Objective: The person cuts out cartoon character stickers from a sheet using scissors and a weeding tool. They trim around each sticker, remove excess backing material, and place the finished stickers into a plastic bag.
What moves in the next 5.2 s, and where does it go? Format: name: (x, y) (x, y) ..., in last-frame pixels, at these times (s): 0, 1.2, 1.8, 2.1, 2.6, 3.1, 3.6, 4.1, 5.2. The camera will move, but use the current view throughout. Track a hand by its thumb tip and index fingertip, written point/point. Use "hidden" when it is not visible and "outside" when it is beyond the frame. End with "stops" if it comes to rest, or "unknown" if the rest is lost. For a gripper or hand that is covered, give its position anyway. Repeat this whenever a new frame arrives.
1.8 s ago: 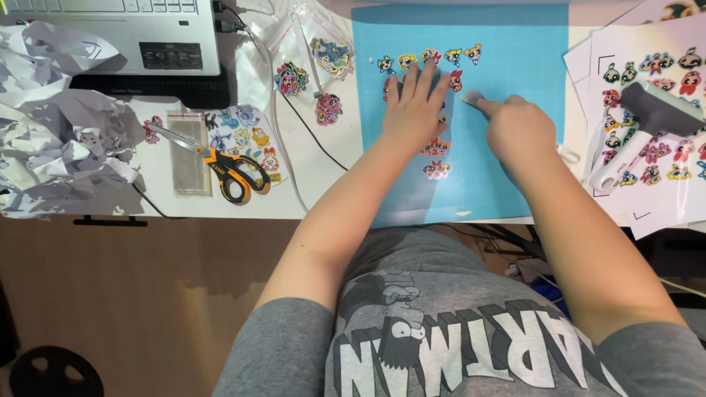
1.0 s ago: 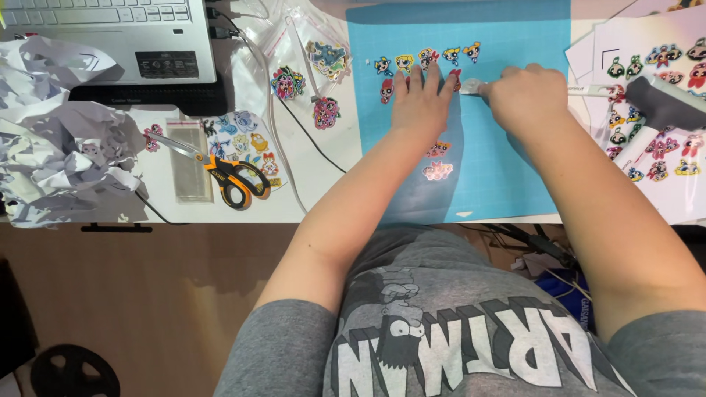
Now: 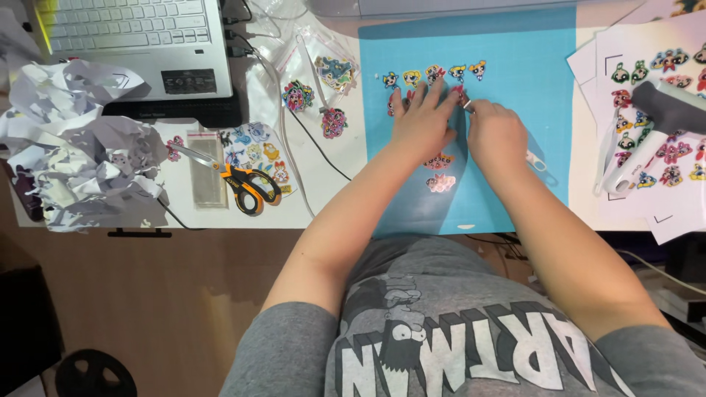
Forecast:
white-handled metal craft spatula: (503, 132) (479, 146) (450, 168) (452, 157) (461, 144) (446, 164) (462, 149) (435, 163) (447, 179)
cartoon girl sticker with red bow: hidden (404, 108) (404, 108) (404, 108) (404, 108) (404, 108) (404, 108) (404, 108) (300, 115)
left hand: (451, 132)/(453, 94) (358, 117)/(356, 108) (405, 132)/(402, 110) (406, 131)/(403, 104) (406, 134)/(403, 105) (408, 135)/(404, 105) (409, 135)/(401, 106) (408, 136)/(407, 108) (313, 102)/(312, 99)
right hand: (476, 117)/(474, 109) (456, 142)/(446, 129) (437, 149)/(427, 137) (438, 141)/(426, 132) (448, 145)/(438, 143) (430, 147)/(420, 141) (449, 142)/(432, 133) (419, 137)/(414, 128) (430, 170)/(425, 155)

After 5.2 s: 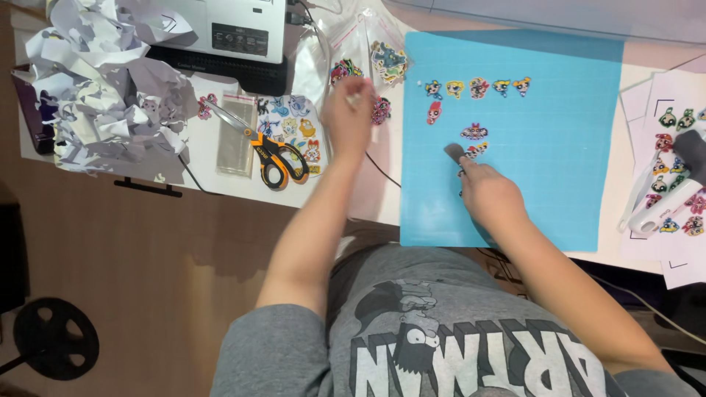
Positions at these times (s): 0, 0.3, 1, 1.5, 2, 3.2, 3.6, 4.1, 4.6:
white-handled metal craft spatula: (480, 190) (497, 197) (492, 184) (484, 176) (474, 173) (484, 177) (492, 180) (493, 179) (496, 173)
blue cutting mat: (507, 141) (530, 152) (523, 148) stops
cartoon girl sticker with red bow: (355, 97) (345, 69) hidden hidden hidden hidden hidden hidden hidden
pink oval cartoon girl sticker: (434, 112) (434, 112) (434, 112) (434, 112) (458, 118) (349, 80) (351, 82) (350, 77) (357, 79)
left hand: (366, 86)/(365, 83) (343, 77)/(347, 68) (446, 129)/(457, 116) (447, 136)/(452, 112) (449, 136)/(461, 114) (347, 88)/(342, 66) (353, 94)/(347, 76) (353, 92)/(338, 60) (416, 120)/(424, 105)
right hand: (464, 178)/(461, 162) (482, 186)/(479, 166) (478, 164)/(472, 151) (472, 151)/(464, 148) (467, 145)/(460, 137) (466, 166)/(461, 154) (478, 168)/(472, 157) (478, 165)/(474, 153) (488, 154)/(482, 139)

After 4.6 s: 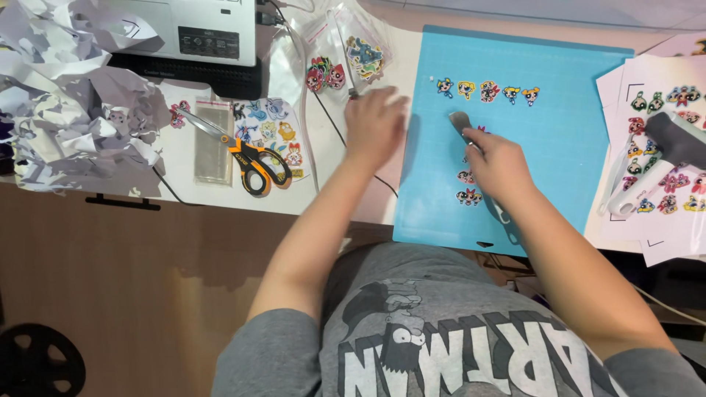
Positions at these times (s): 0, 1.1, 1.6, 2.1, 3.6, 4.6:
white-handled metal craft spatula: (482, 165) (507, 120) (489, 127) (487, 146) (521, 198) (523, 206)
green cartoon girl sticker: (445, 87) (445, 87) (445, 87) (436, 112) hidden hidden
left hand: (400, 116)/(406, 101) (439, 125)/(440, 93) (438, 127)/(442, 92) (441, 120)/(431, 119) (412, 68)/(412, 73) (388, 52)/(397, 55)
right hand: (472, 147)/(465, 133) (488, 124)/(480, 124) (470, 113)/(459, 101) (462, 138)/(458, 128) (509, 187)/(505, 173) (510, 198)/(504, 185)

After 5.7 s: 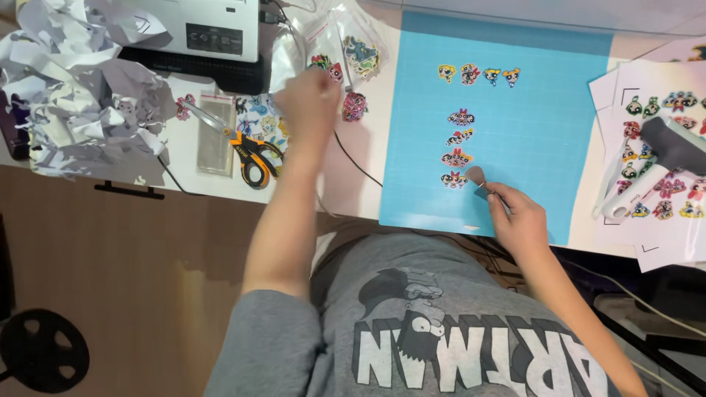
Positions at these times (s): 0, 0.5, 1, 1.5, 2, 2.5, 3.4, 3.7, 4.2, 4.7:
white-handled metal craft spatula: (506, 208) (518, 177) (512, 142) (498, 119) (505, 122) (502, 111) (483, 129) (478, 131) (476, 124) (462, 131)
left hand: (328, 85)/(331, 91) (286, 118)/(289, 102) (430, 92)/(436, 61) (432, 94)/(435, 71) (429, 94)/(440, 72) (427, 91)/(432, 63) (427, 89)/(434, 63) (430, 89)/(434, 63) (426, 94)/(435, 65) (430, 98)/(444, 73)
right hand: (494, 197)/(489, 186) (505, 169)/(499, 152) (491, 132)/(479, 118) (477, 123)/(461, 118) (491, 117)/(461, 97) (486, 116)/(480, 120) (476, 123)/(458, 110) (462, 115)/(454, 116) (457, 108)/(450, 106) (446, 104)/(445, 94)

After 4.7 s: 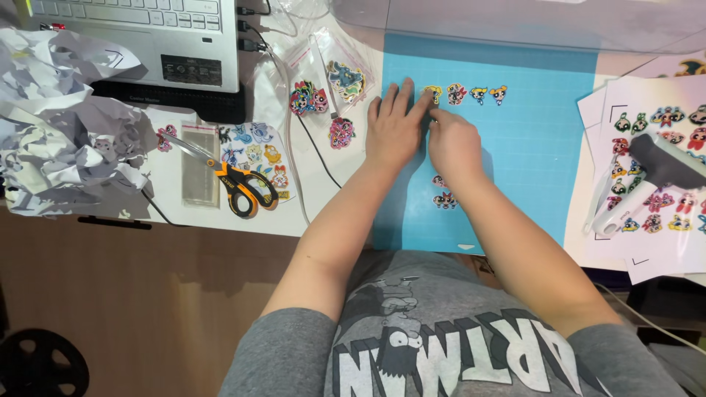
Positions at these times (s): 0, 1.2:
white-handled metal craft spatula: (451, 151) (473, 206)
yellow-haired cartoon girl sticker: (434, 95) (447, 170)
left hand: (418, 117)/(431, 92) (442, 171)/(439, 154)
right hand: (434, 124)/(433, 113) (446, 174)/(481, 127)

